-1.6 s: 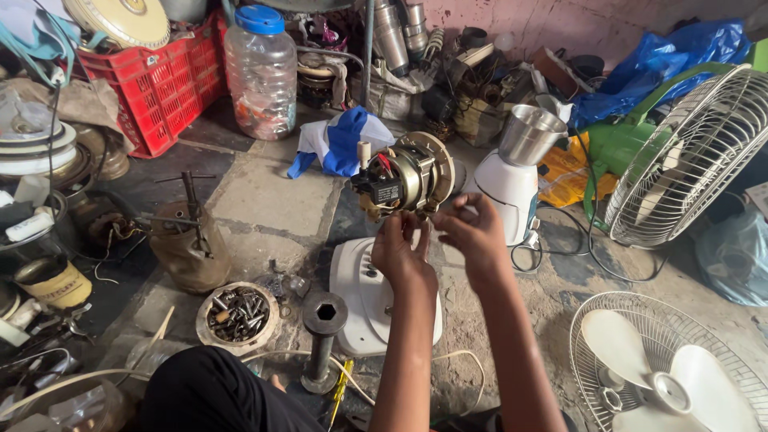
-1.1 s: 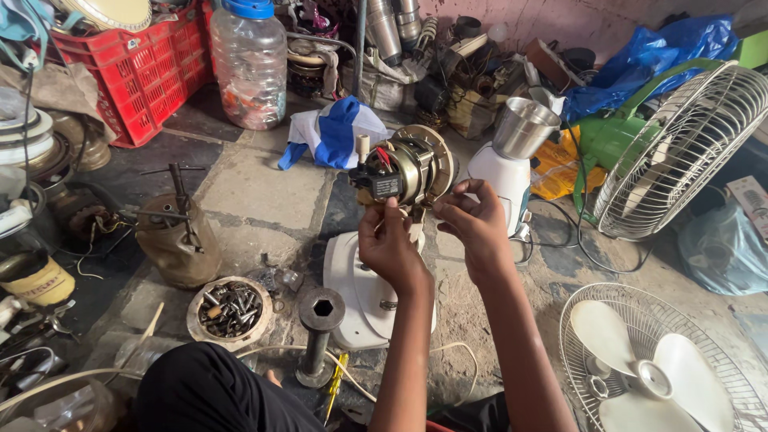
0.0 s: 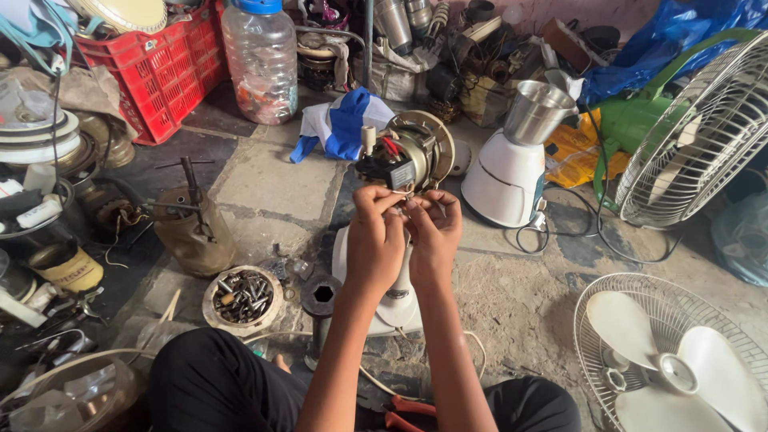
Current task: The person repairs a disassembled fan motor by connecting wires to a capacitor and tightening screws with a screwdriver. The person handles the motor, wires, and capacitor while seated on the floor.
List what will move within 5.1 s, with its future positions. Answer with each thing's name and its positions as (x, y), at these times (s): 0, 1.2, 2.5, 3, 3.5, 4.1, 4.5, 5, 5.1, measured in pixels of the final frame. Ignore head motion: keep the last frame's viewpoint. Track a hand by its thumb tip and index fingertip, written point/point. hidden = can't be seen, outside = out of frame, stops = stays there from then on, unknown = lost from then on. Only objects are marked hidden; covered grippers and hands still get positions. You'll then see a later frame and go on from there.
table fan motor with capacitor and wires: (406, 155) (401, 155) (388, 146) (383, 145) (385, 147) (387, 148) (393, 150) (403, 146) (398, 146)
left hand: (392, 208)/(383, 194) (399, 204)/(399, 190) (373, 205)/(387, 195) (366, 202)/(368, 193) (355, 201)/(354, 189) (373, 203)/(372, 193) (388, 200)/(384, 195) (371, 198)/(363, 201) (373, 198)/(365, 199)
right hand: (417, 205)/(432, 196) (435, 191)/(450, 184) (381, 195)/(410, 193) (379, 172)/(387, 185) (375, 186)/(395, 175) (414, 190)/(417, 188) (409, 193)/(411, 189) (392, 195)/(407, 174) (391, 188)/(401, 172)

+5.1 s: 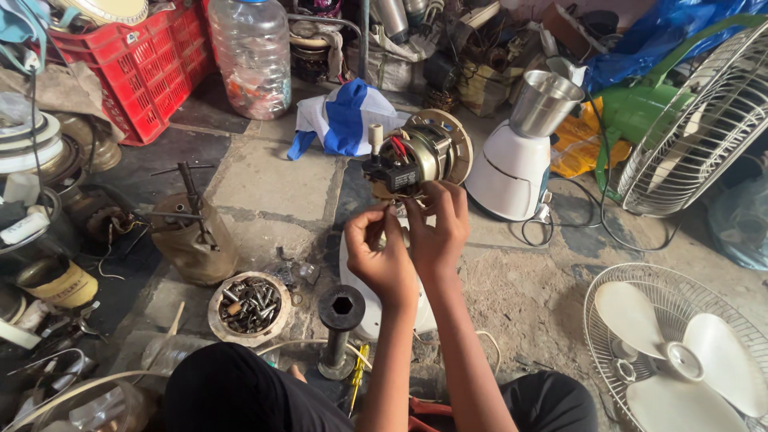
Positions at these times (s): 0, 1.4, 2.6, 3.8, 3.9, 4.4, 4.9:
left hand: (391, 211)/(383, 213) (401, 200)/(395, 199) (405, 210)/(399, 187) (407, 193)/(411, 199) stops

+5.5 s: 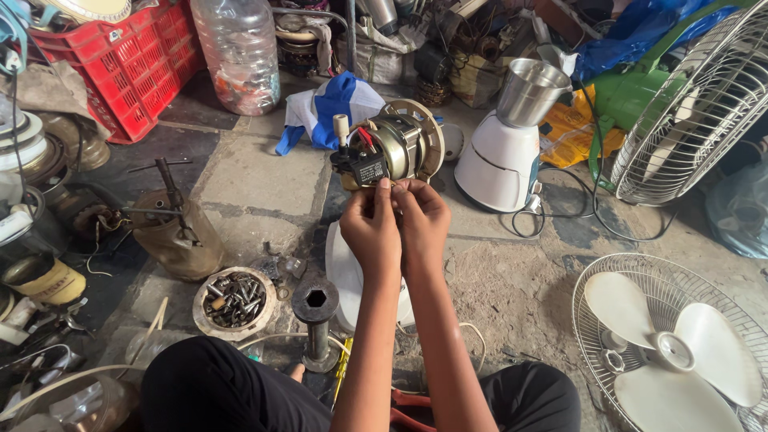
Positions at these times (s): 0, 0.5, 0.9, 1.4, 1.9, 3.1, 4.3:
left hand: (383, 181)/(390, 188) (381, 183)/(390, 193) (377, 193)/(386, 190) (369, 190)/(379, 200) (377, 187)/(389, 194) (377, 197)/(377, 186) (339, 180)/(309, 146)
right hand: (398, 188)/(397, 188) (400, 192)/(401, 187) (398, 192)/(398, 186) (388, 190)/(390, 184) (394, 192)/(407, 180) (387, 190)/(377, 187) (383, 187)/(382, 184)

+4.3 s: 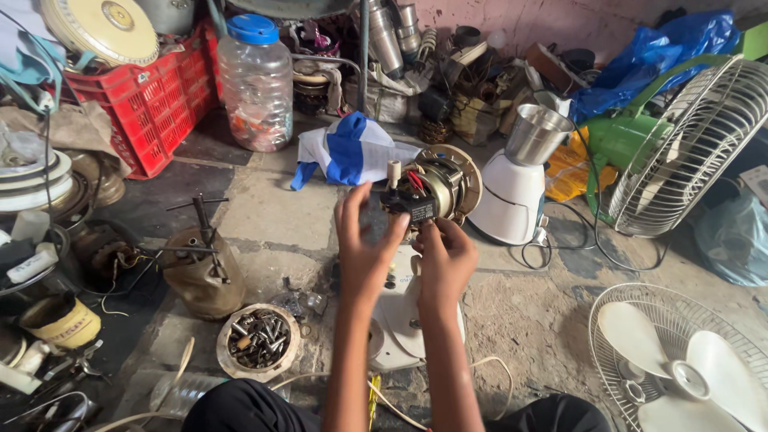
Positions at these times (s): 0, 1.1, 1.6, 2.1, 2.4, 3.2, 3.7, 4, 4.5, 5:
left hand: (401, 219)/(370, 188) (415, 255)/(424, 208) (421, 267)/(418, 211) (428, 273)/(431, 214) (430, 270)/(430, 210) (420, 254)/(411, 230) (410, 224)/(414, 221) (408, 231)/(412, 220) (413, 227)/(415, 224) (405, 225)/(412, 223)

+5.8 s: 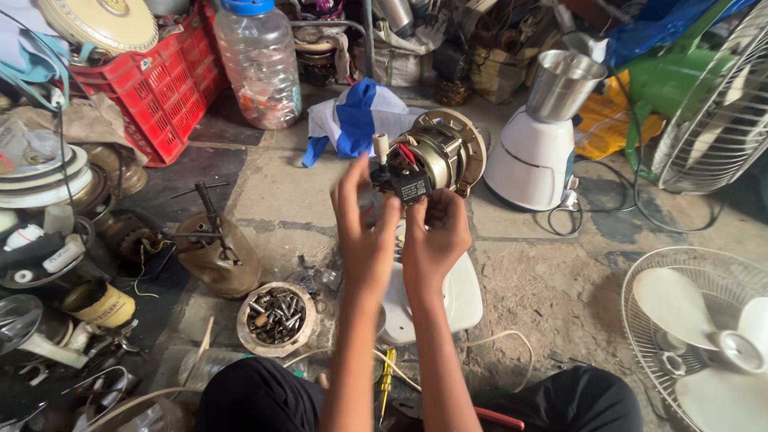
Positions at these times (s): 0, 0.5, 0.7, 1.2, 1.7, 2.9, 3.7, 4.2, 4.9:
yellow screwdriver: (386, 378) (386, 378) (386, 378) (386, 378) (386, 378) (386, 378) (386, 378) (386, 378) (443, 340)
left hand: (394, 204)/(365, 163) (405, 203)/(401, 165) (408, 199)/(401, 164) (393, 199)/(387, 164) (393, 201)/(390, 159) (414, 198)/(402, 153) (407, 194)/(394, 158) (415, 192)/(400, 151) (409, 195)/(393, 155)
right hand: (421, 198)/(427, 196) (408, 202)/(410, 198) (407, 203)/(410, 199) (399, 204)/(406, 198) (397, 206)/(408, 199) (512, 366)/(519, 360) (477, 396)/(482, 390) (474, 340)/(478, 332) (381, 382)/(390, 339)

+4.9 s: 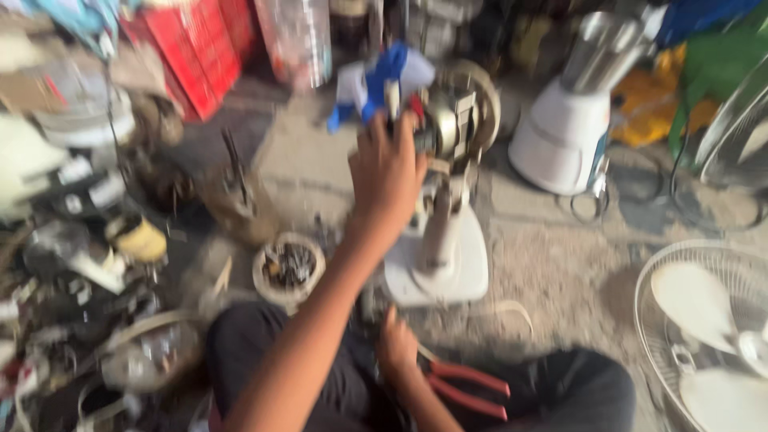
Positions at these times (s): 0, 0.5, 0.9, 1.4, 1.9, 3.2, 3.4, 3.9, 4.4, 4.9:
table fan motor with capacitor and wires: (446, 120) (457, 120) (459, 120) (458, 119) (456, 111) (443, 118) (444, 116) (443, 117) (449, 126) (437, 137)
yellow screwdriver: (435, 302) (499, 268) (485, 194) (465, 183) (471, 159) (467, 170) (463, 170) (463, 170) (524, 362) hidden
left hand: (425, 155)/(412, 113) (431, 162)/(417, 121) (433, 160)/(419, 120) (433, 160)/(419, 121) (447, 169)/(418, 117) (416, 173)/(426, 158) (417, 171)/(428, 158) (422, 167)/(426, 158) (432, 159)/(431, 157) (423, 161)/(422, 164)
right hand: (384, 338)/(398, 301) (481, 269)/(494, 256) (481, 193)/(515, 184) (463, 184)/(479, 178) (464, 164)/(482, 149) (454, 171)/(472, 156) (452, 173)/(468, 158) (452, 173)/(470, 157) (532, 332)/(543, 317) (442, 87)/(472, 77)

